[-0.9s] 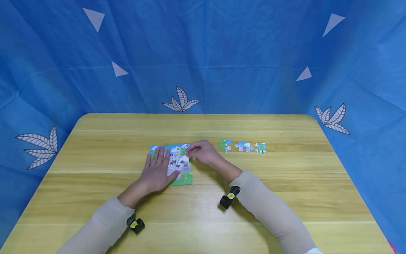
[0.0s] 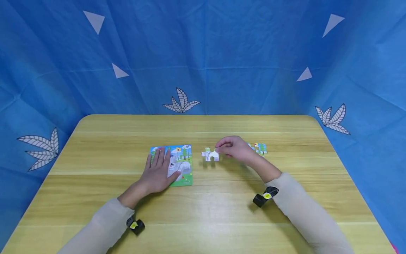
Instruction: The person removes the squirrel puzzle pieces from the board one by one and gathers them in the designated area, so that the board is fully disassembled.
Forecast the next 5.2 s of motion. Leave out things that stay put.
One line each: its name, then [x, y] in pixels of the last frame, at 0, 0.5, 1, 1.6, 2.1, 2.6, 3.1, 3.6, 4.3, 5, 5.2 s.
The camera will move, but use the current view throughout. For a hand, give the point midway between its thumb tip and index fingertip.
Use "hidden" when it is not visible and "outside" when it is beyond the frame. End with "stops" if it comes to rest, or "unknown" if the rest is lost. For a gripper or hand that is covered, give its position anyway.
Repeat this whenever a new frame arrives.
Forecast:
white squirrel tail puzzle piece: [211, 155] [236, 160] [260, 163] [263, 164] stops
right hand: [217, 149] [242, 154] [264, 157] [267, 159] [267, 159] [261, 154] [236, 149] [210, 150] [182, 156] [177, 160] [176, 161]

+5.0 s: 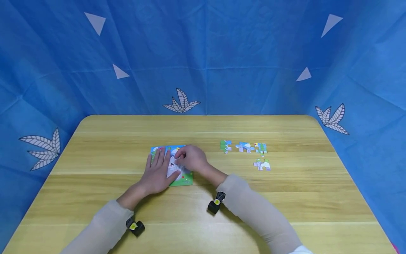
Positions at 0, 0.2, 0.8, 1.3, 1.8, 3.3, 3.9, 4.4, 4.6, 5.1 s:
squirrel face puzzle piece: [172, 164] [172, 164] [171, 164] [170, 163] [170, 161] [214, 157] [239, 157] [246, 163] stops
left hand: [176, 160] [175, 160] [165, 162] stops
right hand: [177, 160] [177, 160] [177, 161] [176, 159] [176, 157] [219, 151] [244, 152] [250, 158] stops

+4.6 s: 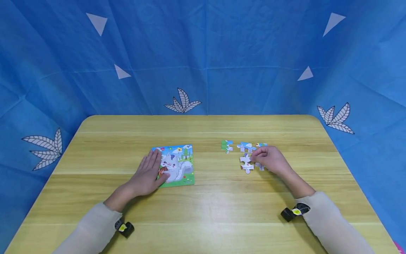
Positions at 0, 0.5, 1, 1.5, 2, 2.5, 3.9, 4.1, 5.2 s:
right hand: [251, 158] [252, 158] [242, 154] [213, 153] [186, 160] [173, 162] [170, 166] [170, 165] [169, 161]

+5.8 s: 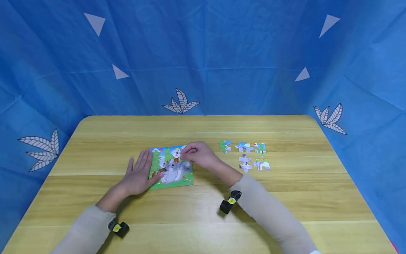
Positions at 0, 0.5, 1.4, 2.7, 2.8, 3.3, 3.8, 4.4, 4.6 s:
green puzzle piece with brown acorn: [173, 155] [192, 155] [223, 158] [227, 161] stops
right hand: [182, 156] [201, 155] [231, 158] [227, 158] [221, 158] [188, 166] [182, 168] stops

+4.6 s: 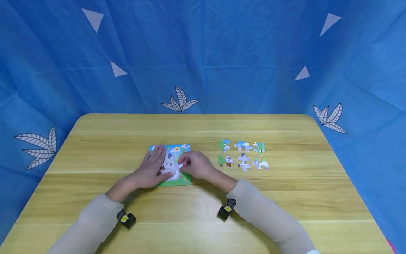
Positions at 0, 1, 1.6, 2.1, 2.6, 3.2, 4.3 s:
green and white corner puzzle piece: [185, 178] [184, 177] [184, 177] [183, 174] [183, 174] [183, 169] [236, 175]
right hand: [181, 168] [182, 169] [182, 168] [184, 167] [185, 168] [188, 164] [238, 168]

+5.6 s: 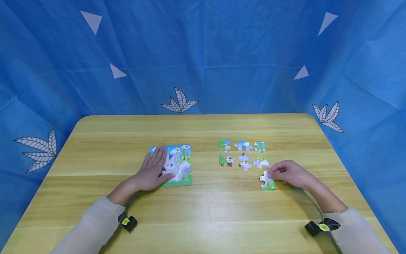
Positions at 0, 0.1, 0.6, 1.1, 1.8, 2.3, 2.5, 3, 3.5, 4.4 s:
right hand: [268, 175] [268, 175] [266, 172] [232, 168] [189, 168] [180, 171] [180, 173] [179, 177] stops

